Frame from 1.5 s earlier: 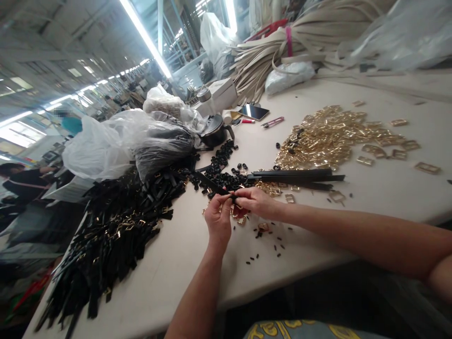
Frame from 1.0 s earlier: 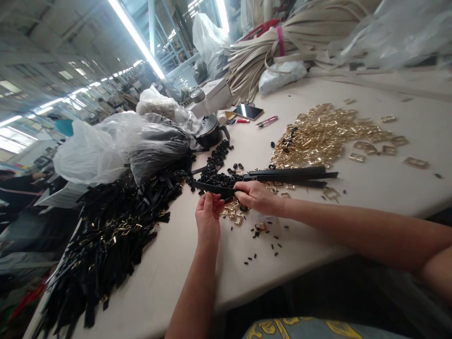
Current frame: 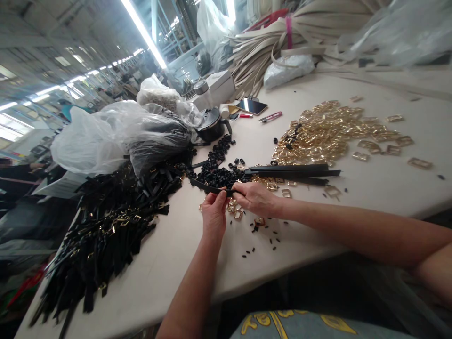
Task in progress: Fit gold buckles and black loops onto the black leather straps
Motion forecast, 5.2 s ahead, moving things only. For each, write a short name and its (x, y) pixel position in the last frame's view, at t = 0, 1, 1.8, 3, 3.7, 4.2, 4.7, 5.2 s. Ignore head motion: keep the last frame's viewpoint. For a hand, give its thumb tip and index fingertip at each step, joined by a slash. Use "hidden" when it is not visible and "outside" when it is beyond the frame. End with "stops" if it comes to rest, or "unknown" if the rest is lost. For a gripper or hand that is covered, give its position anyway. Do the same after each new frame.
black leather strap with gold buckle: (214, 189) (131, 213) (148, 234) stops
black leather strap with gold buckle: hidden hidden hidden (237, 191) (149, 212) (158, 217) stops
black leather strap: hidden hidden hidden hidden hidden (277, 172) (253, 191) (241, 187)
left hand: (226, 191)/(223, 189) (132, 207)/(132, 214) (159, 201)/(158, 200) (239, 206)/(234, 201) (150, 227)/(145, 224) (216, 196)/(212, 188) (234, 191)/(231, 188) (221, 190)/(220, 187)
right hand: (235, 195)/(238, 200) (244, 174)/(240, 170) (241, 174)/(240, 175) (238, 178)/(236, 170) (255, 166)/(253, 160) (262, 167)/(262, 167) (241, 191)/(232, 185) (245, 189)/(241, 185)

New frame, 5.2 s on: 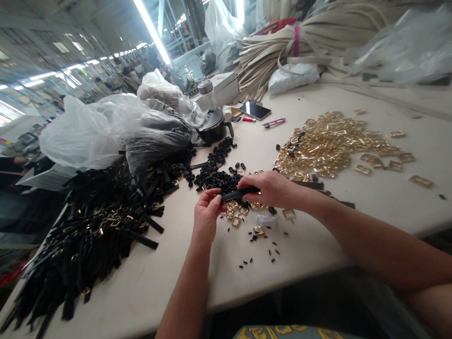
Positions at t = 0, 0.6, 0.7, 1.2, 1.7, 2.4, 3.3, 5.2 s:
black leather strap: (242, 193) (250, 188) (250, 191) (250, 191) (249, 188) (250, 195) (245, 194) (250, 189)
left hand: (220, 195)/(218, 191) (237, 201)/(240, 198) (254, 211)/(252, 204) (263, 221)/(259, 214) (238, 206)/(236, 203) (235, 204)/(235, 202) (228, 197)/(224, 197) outside
right hand: (245, 196)/(241, 192) (241, 184)/(233, 175) (240, 181)/(235, 174) (241, 180)/(238, 175) (244, 186)/(236, 167) (242, 201)/(243, 199) (240, 198)/(238, 196) (241, 191)/(244, 191)

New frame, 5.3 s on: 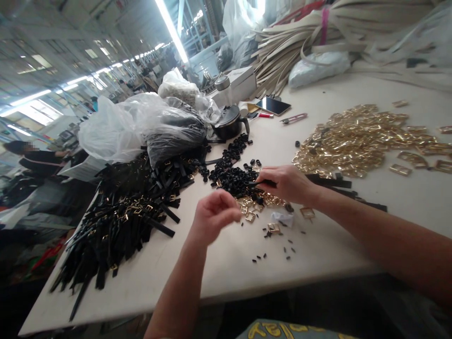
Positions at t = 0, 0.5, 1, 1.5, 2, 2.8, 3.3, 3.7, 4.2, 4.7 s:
black leather strap: (268, 183) (266, 182) (265, 184) (265, 185) (260, 190) (259, 191) (259, 195) stops
small black loop: hidden hidden hidden (220, 175) (242, 191) (243, 190) (245, 196) stops
left hand: (240, 211)/(234, 215) (231, 179)/(232, 179) (229, 179)/(230, 180) (222, 173)/(220, 176) (240, 193)/(237, 194) (244, 194)/(239, 195) (243, 190)/(243, 193) (247, 193)/(245, 192) (255, 198)/(252, 196) (252, 200)/(246, 199)
right hand: (258, 184)/(261, 185) (259, 184)/(261, 185) (257, 188)/(258, 187) (256, 187)/(258, 186) (255, 190)/(256, 191) (254, 192)/(255, 192) (253, 195)/(254, 196) (252, 194)/(254, 195) (248, 198)/(245, 191) (251, 201)/(253, 201)

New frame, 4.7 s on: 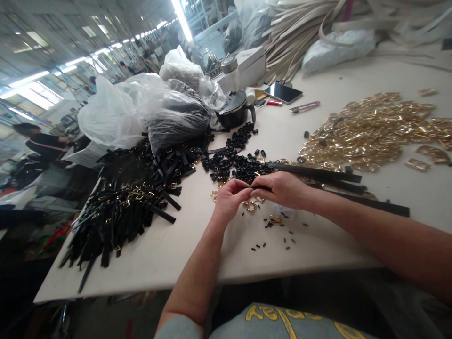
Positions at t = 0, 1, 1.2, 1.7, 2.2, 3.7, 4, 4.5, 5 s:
black leather strap: (258, 187) (255, 186) (254, 185) (256, 182) (256, 181) (260, 184) (259, 182) (253, 182) (253, 180)
gold rectangular buckle: hidden hidden (214, 197) (216, 193) (236, 178) (253, 183) stops
left hand: (255, 190)/(248, 190) (214, 194)/(214, 193) (212, 197)/(212, 197) (215, 195)/(215, 195) (236, 176)/(233, 176) (252, 182)/(247, 183) (250, 182)/(244, 182) (253, 181)/(248, 181) (252, 181)/(249, 179)
right hand: (253, 192)/(255, 192) (255, 187)/(255, 188) (256, 186)/(253, 186) (256, 184)/(252, 183) (255, 183)/(251, 184) (253, 190)/(260, 193) (258, 188)/(260, 192) (257, 186)/(261, 191) (257, 183)/(259, 189)

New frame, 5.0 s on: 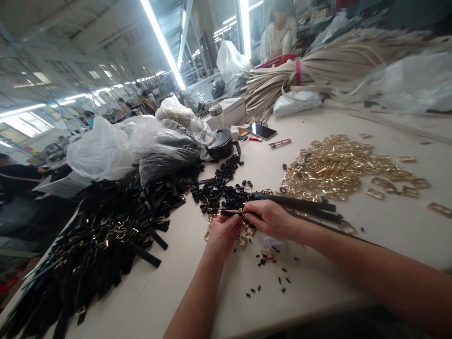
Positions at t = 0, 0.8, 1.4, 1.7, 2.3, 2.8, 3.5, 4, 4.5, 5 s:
black leather strap: (240, 213) (241, 214) (247, 219) (244, 222) (237, 204) (236, 190) (231, 197) (229, 198) (228, 202) (227, 204)
small black loop: hidden hidden hidden hidden hidden hidden (209, 213) (227, 211) (234, 211) (241, 214)
left hand: (239, 215)/(236, 212) (240, 216)/(236, 214) (241, 222)/(236, 208) (242, 223)/(237, 220) (236, 216)/(234, 214) (246, 220)/(246, 220) (215, 209)/(214, 211) (231, 211)/(228, 213) (234, 215)/(227, 213) (241, 222)/(237, 213)
right hand: (245, 216)/(247, 221) (244, 220)/(251, 225) (245, 223)/(251, 227) (245, 221)/(256, 225) (242, 223)/(245, 217) (241, 211)/(243, 216) (242, 210)/(246, 217) stops

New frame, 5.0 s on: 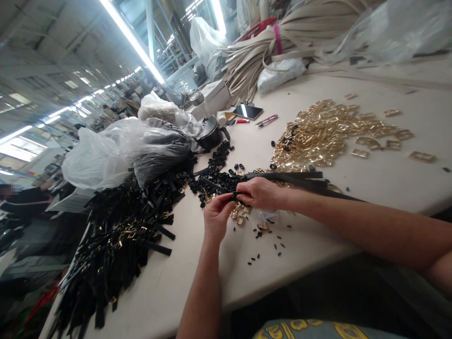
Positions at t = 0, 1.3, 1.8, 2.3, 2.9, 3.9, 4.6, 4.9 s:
black leather strap: (220, 189) (219, 186) (220, 187) (221, 186) (220, 189) (216, 195) (185, 193) (106, 232)
left hand: (235, 202)/(231, 196) (232, 201)/(230, 197) (230, 201)/(229, 199) (232, 202)/(230, 197) (235, 201)/(229, 197) (229, 197)/(225, 194) (199, 197)/(199, 198) (107, 235)/(109, 240)
right hand: (238, 196)/(244, 199) (240, 199)/(241, 204) (242, 202)/(242, 207) (240, 204)/(238, 207) (237, 201)/(236, 205) (237, 198)/(238, 203) (241, 181)/(237, 164) unknown

